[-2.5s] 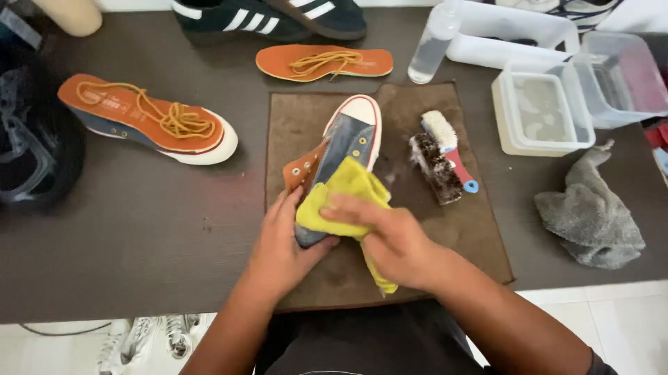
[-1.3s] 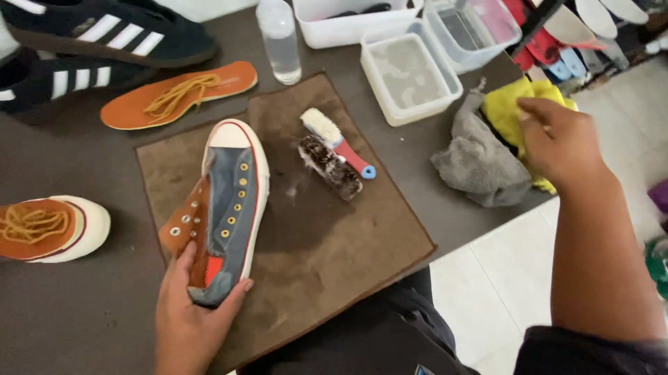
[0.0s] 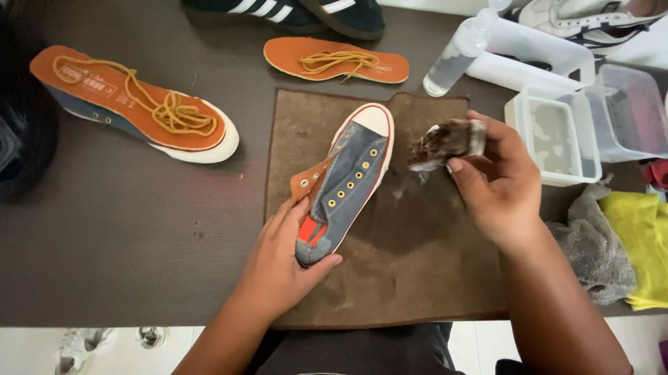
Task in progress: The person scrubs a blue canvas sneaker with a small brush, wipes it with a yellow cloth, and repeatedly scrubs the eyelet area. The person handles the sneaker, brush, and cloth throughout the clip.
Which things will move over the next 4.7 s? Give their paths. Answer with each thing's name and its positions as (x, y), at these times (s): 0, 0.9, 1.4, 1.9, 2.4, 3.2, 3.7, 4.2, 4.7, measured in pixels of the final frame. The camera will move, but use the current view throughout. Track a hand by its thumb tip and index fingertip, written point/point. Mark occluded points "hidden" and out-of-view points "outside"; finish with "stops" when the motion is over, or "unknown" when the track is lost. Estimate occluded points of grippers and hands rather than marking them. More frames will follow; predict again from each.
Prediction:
wooden brush with dark bristles: (447, 145) (369, 162) (345, 193) (369, 167) (347, 201) (375, 187) (388, 170) (372, 191) (370, 163)
right hand: (457, 161)/(475, 123) (348, 195)/(368, 128) (323, 227)/(334, 176) (353, 192)/(371, 142) (328, 230)/(338, 182) (360, 214)/(369, 168) (370, 188)/(388, 146) (356, 222)/(364, 172) (350, 187)/(357, 170)

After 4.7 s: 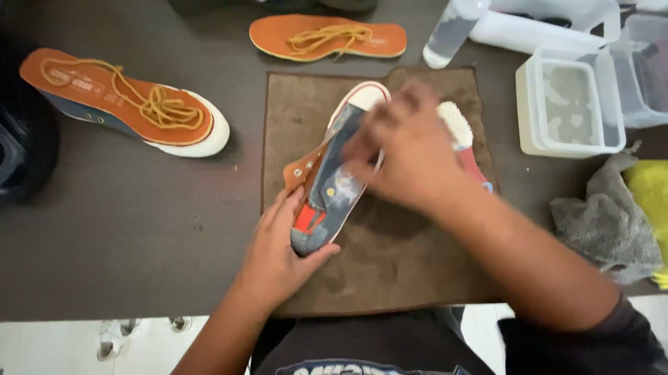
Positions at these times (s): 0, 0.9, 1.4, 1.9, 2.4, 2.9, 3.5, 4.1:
blue canvas sneaker: (336, 171) (335, 166) (333, 157) (338, 167) stops
wooden brush with dark bristles: (365, 144) (353, 181) (334, 186) (359, 198) (370, 160) (371, 177) (371, 142) (386, 131)
right hand: (344, 170)/(350, 152) (342, 209)/(351, 179) (326, 212)/(324, 184) (354, 232)/(340, 188) (358, 186)/(356, 144) (350, 205)/(352, 161) (357, 152)/(360, 148) (368, 156)/(376, 112)

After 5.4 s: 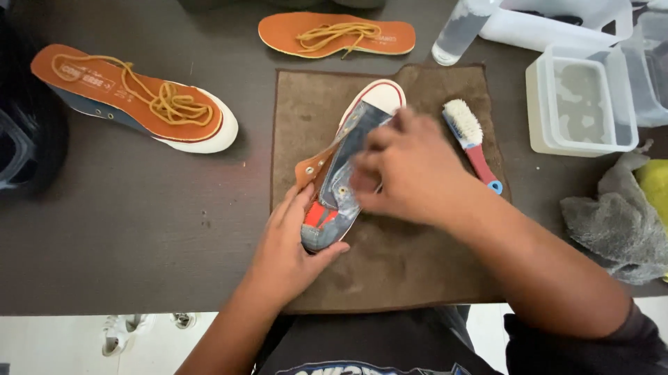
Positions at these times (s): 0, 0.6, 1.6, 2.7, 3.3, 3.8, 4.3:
blue canvas sneaker: (347, 165) (349, 161) (355, 169) (342, 169) (338, 172) (335, 176) (347, 175)
yellow cloth: (653, 198) (653, 198) (653, 198) (653, 198) outside outside (514, 135)
wooden brush with dark bristles: (371, 172) (364, 185) (431, 163) (419, 154) stops
left hand: (346, 248)/(310, 183) (347, 248)/(310, 184) (347, 249)/(312, 187) (332, 247)/(300, 184) unknown
right hand: (361, 200)/(358, 170) (352, 219)/(351, 186) (423, 193)/(434, 132) (575, 169)/(601, 145) (655, 221)/outside outside (589, 91)/(616, 31)

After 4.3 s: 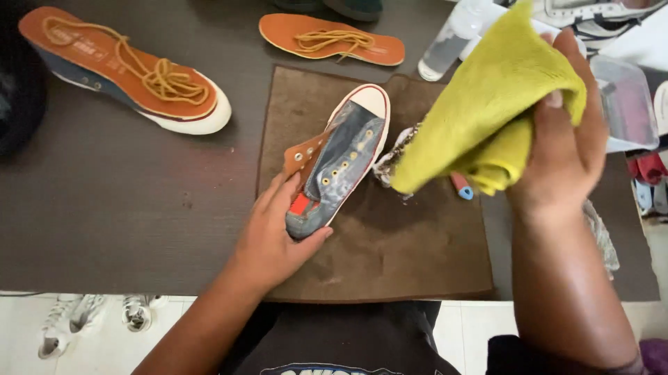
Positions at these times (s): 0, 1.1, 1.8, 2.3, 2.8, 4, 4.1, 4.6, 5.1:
blue canvas sneaker: (336, 164) (331, 142) (327, 165) (330, 140) (318, 174) (327, 162) stops
yellow cloth: (493, 112) (354, 166) (372, 105) (350, 164) (437, 153) (632, 239) stops
red-handled brush with white bristles: (460, 183) (460, 183) (460, 183) (460, 183) (460, 183) (460, 183) (460, 183) (465, 137) (475, 93)
right hand: (550, 93)/(571, 49) (338, 213)/(312, 190) (376, 136)/(365, 119) (336, 226)/(315, 199) (558, 179)/(544, 133) (613, 212)/(629, 196) (512, 202)/(531, 182) (454, 158)/(469, 153) (469, 112)/(474, 117)

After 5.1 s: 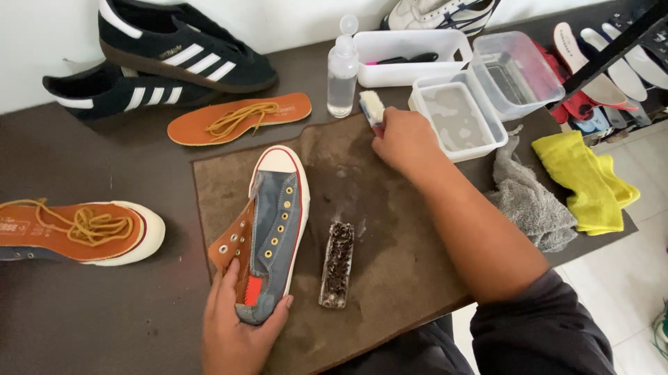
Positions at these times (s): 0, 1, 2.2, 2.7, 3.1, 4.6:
blue canvas sneaker: (269, 234) (280, 226) (350, 219) (345, 215) (346, 201) (314, 225)
wooden brush with dark bristles: (337, 265) (370, 232) (432, 165) (478, 154) (503, 149) (341, 211)
left hand: (288, 303)/(233, 259) (320, 293)/(254, 250) (326, 213)/(315, 216) (357, 207)/(342, 211) (353, 185)/(327, 196) (317, 198)/(314, 200)
right hand: (382, 133)/(389, 134) (393, 249)/(374, 217) (440, 168)/(452, 164) (508, 155)/(505, 161) (541, 160)/(529, 138) (336, 248)/(320, 207)

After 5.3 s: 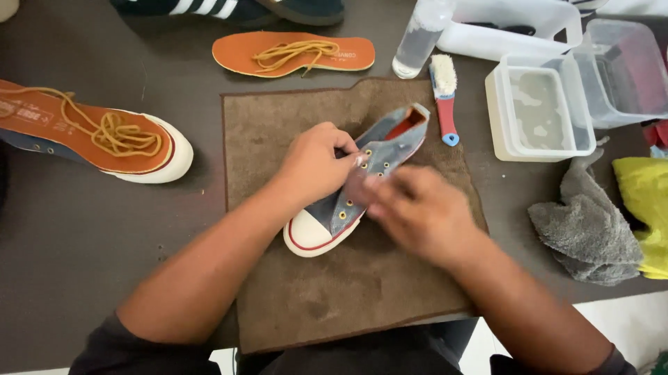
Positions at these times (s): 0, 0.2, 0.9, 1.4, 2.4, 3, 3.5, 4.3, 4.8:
wooden brush with dark bristles: (371, 190) (378, 189) (383, 191) (385, 170) (397, 165) (379, 183) (435, 158) (542, 102) (550, 92)
right hand: (376, 209)/(374, 188) (390, 208)/(380, 188) (392, 209)/(390, 191) (390, 193)/(394, 180) (400, 186)/(397, 167) (387, 201)/(390, 193) (449, 164)/(448, 138) (536, 101)/(556, 92) (541, 94)/(559, 88)

